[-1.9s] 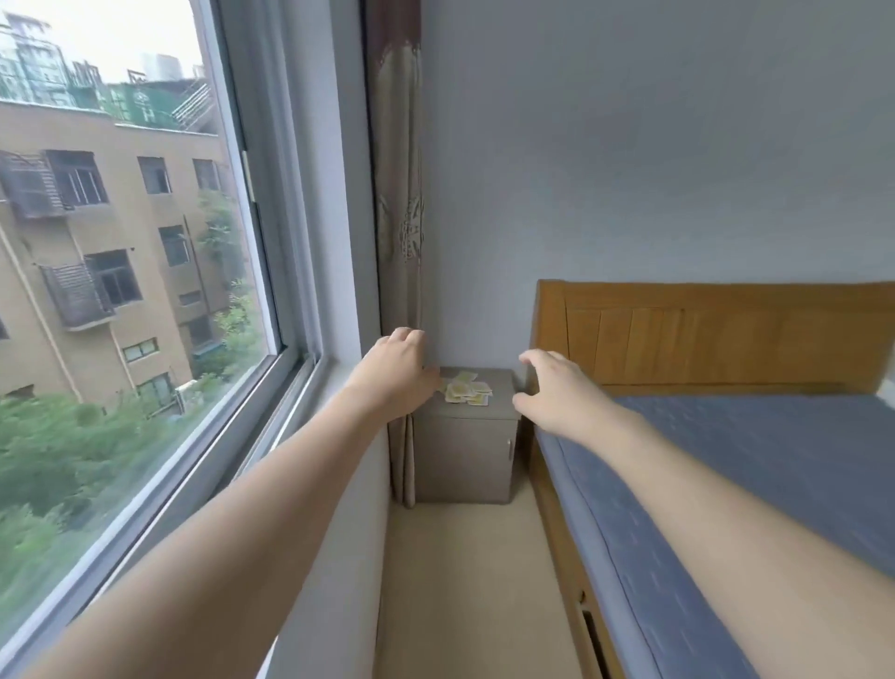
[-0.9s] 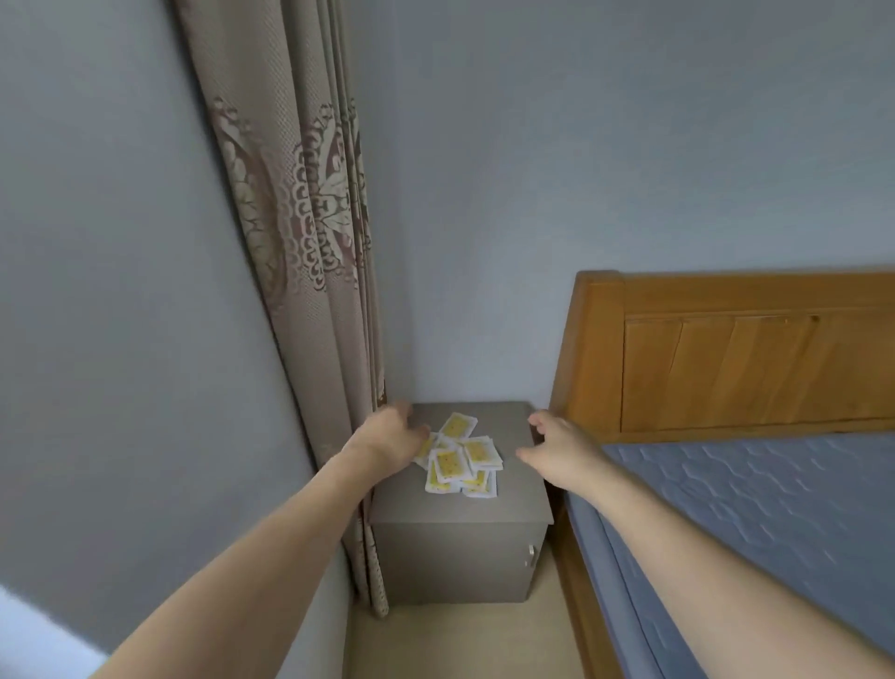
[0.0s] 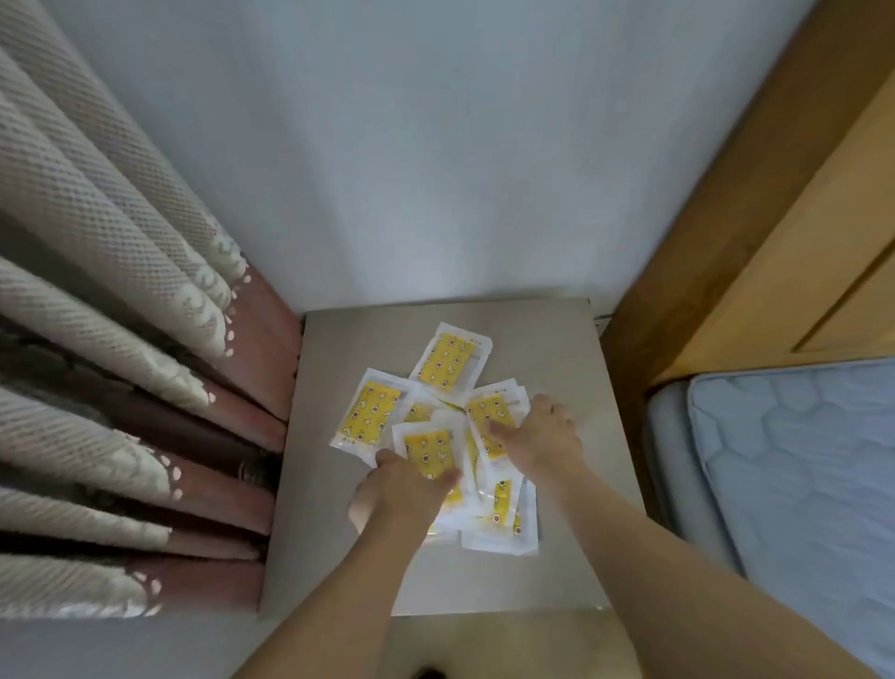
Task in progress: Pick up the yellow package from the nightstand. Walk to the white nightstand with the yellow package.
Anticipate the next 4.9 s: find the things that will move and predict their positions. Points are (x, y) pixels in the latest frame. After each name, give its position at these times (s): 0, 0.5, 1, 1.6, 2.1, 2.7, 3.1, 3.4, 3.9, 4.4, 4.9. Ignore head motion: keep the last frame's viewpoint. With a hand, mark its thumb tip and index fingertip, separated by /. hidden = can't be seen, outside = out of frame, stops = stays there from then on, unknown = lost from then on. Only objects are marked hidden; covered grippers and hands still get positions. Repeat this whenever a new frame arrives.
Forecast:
yellow package in clear wrapper: (431, 454) (407, 443) (433, 379) hidden hidden hidden hidden hidden hidden hidden hidden
yellow package in clear wrapper: (491, 419) (530, 412) (633, 387) hidden hidden hidden hidden hidden hidden hidden hidden
left hand: (456, 462)/(392, 470) (413, 460)/(400, 453) (435, 397)/(432, 381) unknown
right hand: (488, 417)/(538, 405) (521, 424)/(570, 410) (650, 398)/(659, 407) unknown

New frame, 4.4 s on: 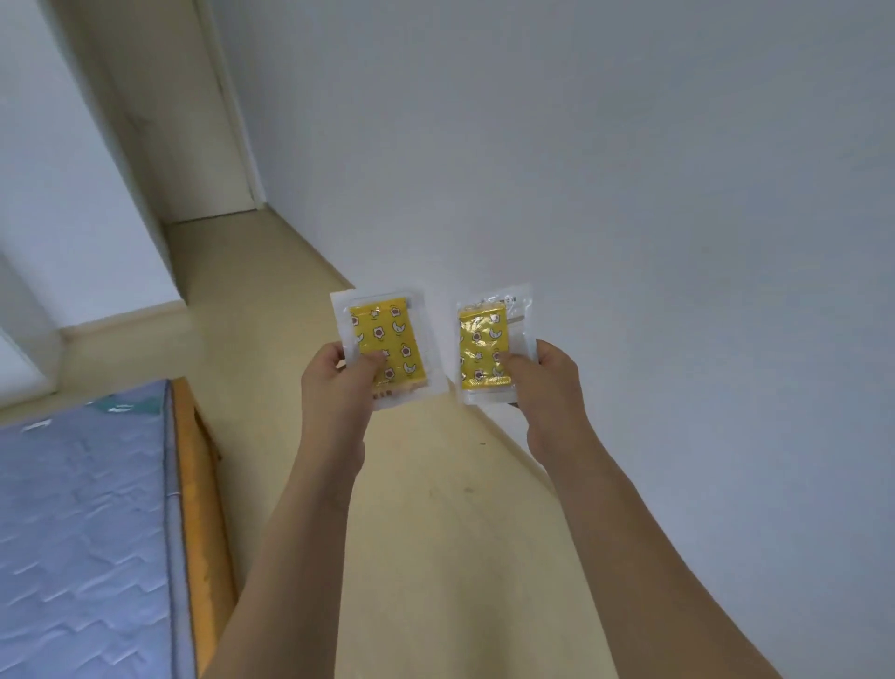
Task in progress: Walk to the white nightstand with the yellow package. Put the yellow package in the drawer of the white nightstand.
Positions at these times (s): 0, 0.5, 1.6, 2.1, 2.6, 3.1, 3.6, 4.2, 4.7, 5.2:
yellow package in clear wrapper: (387, 346) (286, 253) (175, 149) (80, 133) outside outside outside outside outside outside
yellow package in clear wrapper: (494, 346) (350, 252) (210, 148) (109, 137) outside outside outside outside outside outside
left hand: (379, 358)/(378, 349) (279, 259)/(275, 254) (172, 154)/(169, 151) (75, 139)/(73, 137) outside outside outside outside outside outside
right hand: (501, 363)/(493, 353) (360, 263)/(351, 253) (218, 156)/(212, 150) (116, 145)/(110, 141) outside outside outside outside outside outside

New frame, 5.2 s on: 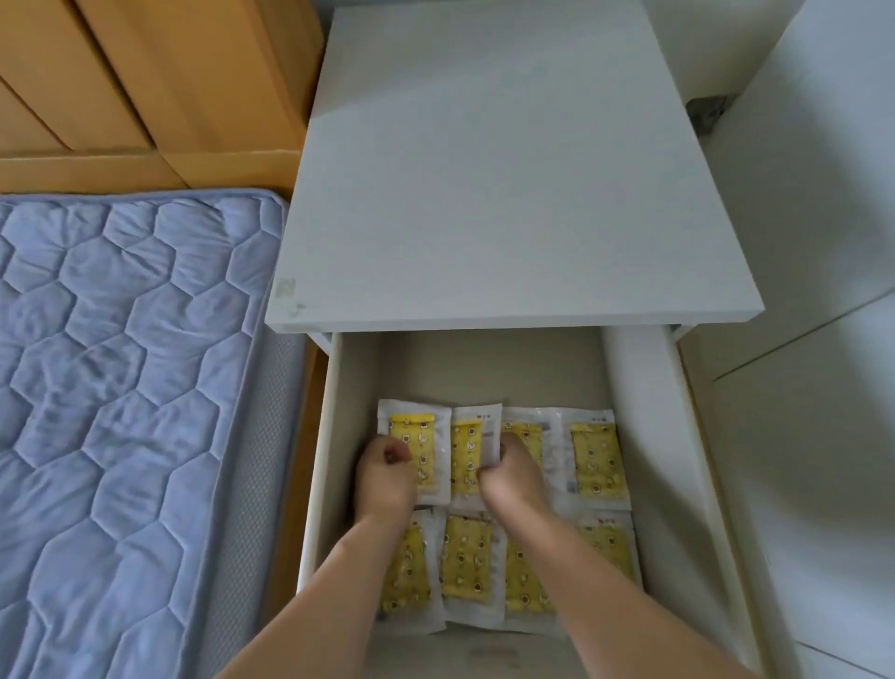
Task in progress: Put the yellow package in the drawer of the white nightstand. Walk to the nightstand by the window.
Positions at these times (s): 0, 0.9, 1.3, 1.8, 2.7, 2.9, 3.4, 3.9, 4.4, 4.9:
left hand: (396, 471)/(414, 456) (410, 481)/(421, 416) (376, 393)/(356, 259) unknown
right hand: (490, 471)/(491, 433) (494, 482)/(511, 429) (605, 440)/(646, 231) unknown

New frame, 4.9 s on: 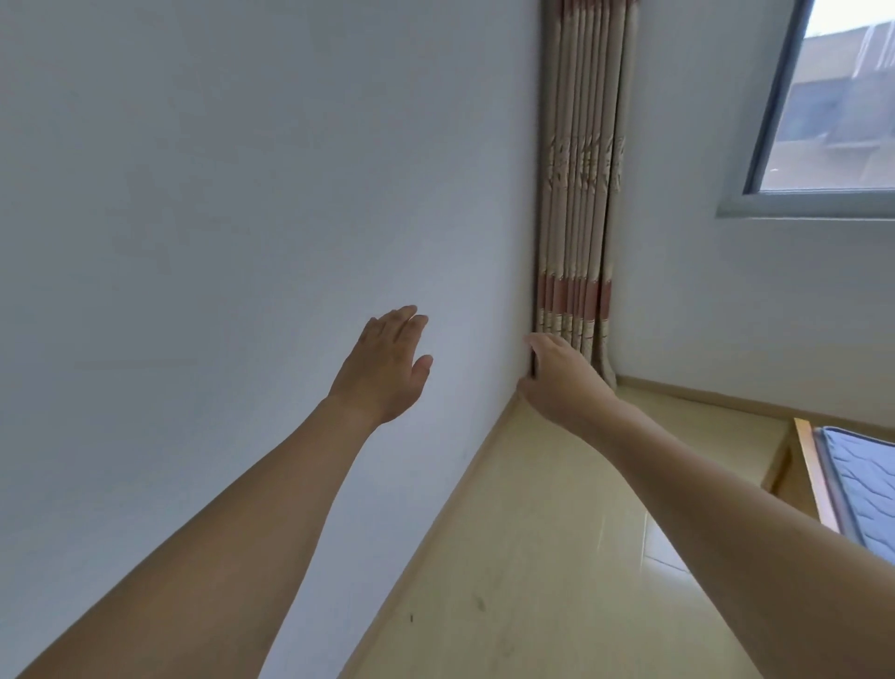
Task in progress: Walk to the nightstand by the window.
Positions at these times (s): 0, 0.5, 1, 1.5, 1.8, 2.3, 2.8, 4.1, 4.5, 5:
left hand: (425, 350)/(419, 313) (558, 254)/(558, 234) (632, 201)/(634, 185) (736, 180)/(742, 165) (790, 168)/(799, 154) outside outside outside outside outside
right hand: (527, 376)/(527, 334) (620, 271)/(620, 256) (672, 212)/(678, 198) (776, 192)/(788, 181) (822, 182)/(835, 172) outside outside outside outside outside

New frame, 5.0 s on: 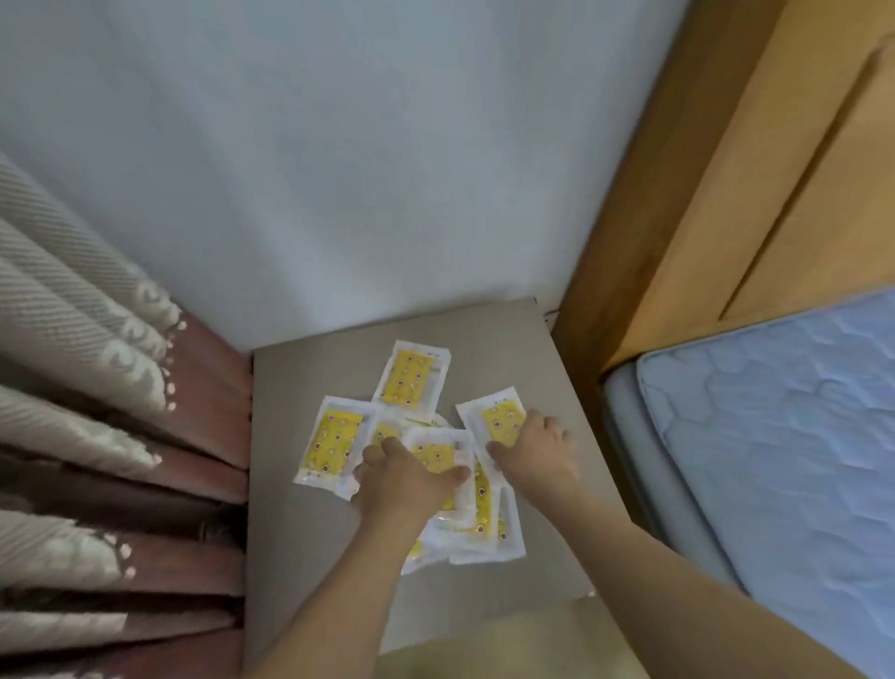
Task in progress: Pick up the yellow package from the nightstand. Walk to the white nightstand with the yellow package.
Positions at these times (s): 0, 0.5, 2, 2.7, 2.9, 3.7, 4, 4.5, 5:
yellow package in clear wrapper: (499, 424) (515, 435) hidden hidden hidden hidden hidden hidden hidden
left hand: (468, 465)/(389, 444) (394, 447)/(384, 432) unknown
right hand: (490, 440)/(527, 419) (529, 437)/(533, 434) unknown

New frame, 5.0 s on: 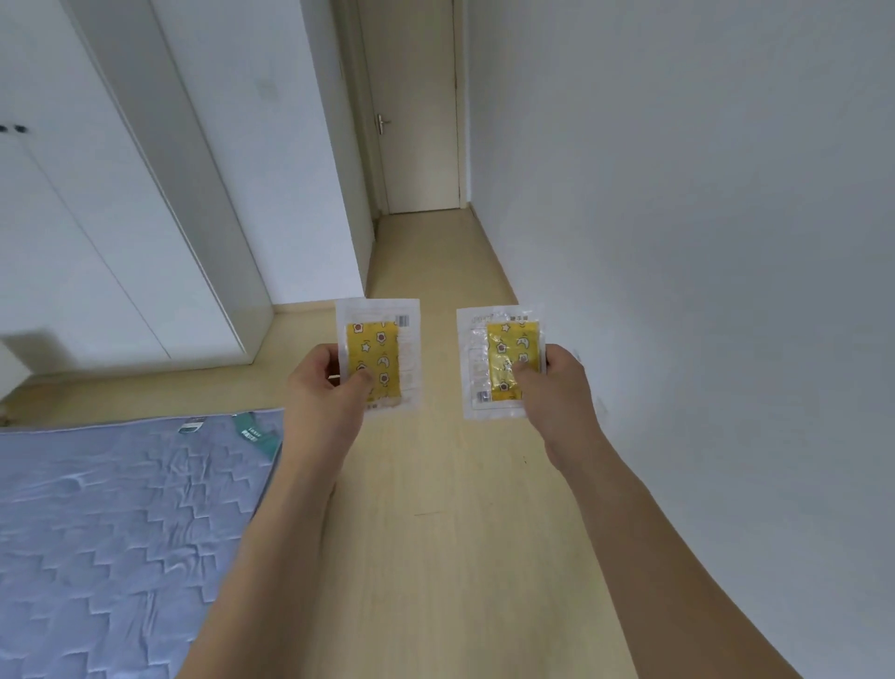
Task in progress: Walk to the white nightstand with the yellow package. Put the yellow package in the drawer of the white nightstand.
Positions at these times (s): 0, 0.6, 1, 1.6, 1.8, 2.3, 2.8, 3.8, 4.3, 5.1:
yellow package in clear wrapper: (379, 357) (348, 219) (308, 186) (179, 179) (147, 169) (45, 169) outside outside outside outside
yellow package in clear wrapper: (503, 361) (409, 216) (351, 187) (213, 174) (175, 164) (72, 170) outside outside outside outside
left hand: (368, 372)/(369, 352) (341, 222)/(341, 211) (303, 192)/(303, 185) (179, 190)/(173, 184) (146, 181)/(139, 176) (42, 183)/(35, 179) outside outside outside outside
right hand: (523, 358)/(514, 363) (417, 210)/(410, 209) (357, 186)/(353, 188) (220, 175)/(216, 177) (184, 167)/(179, 168) (79, 174)/(71, 175) outside outside outside outside

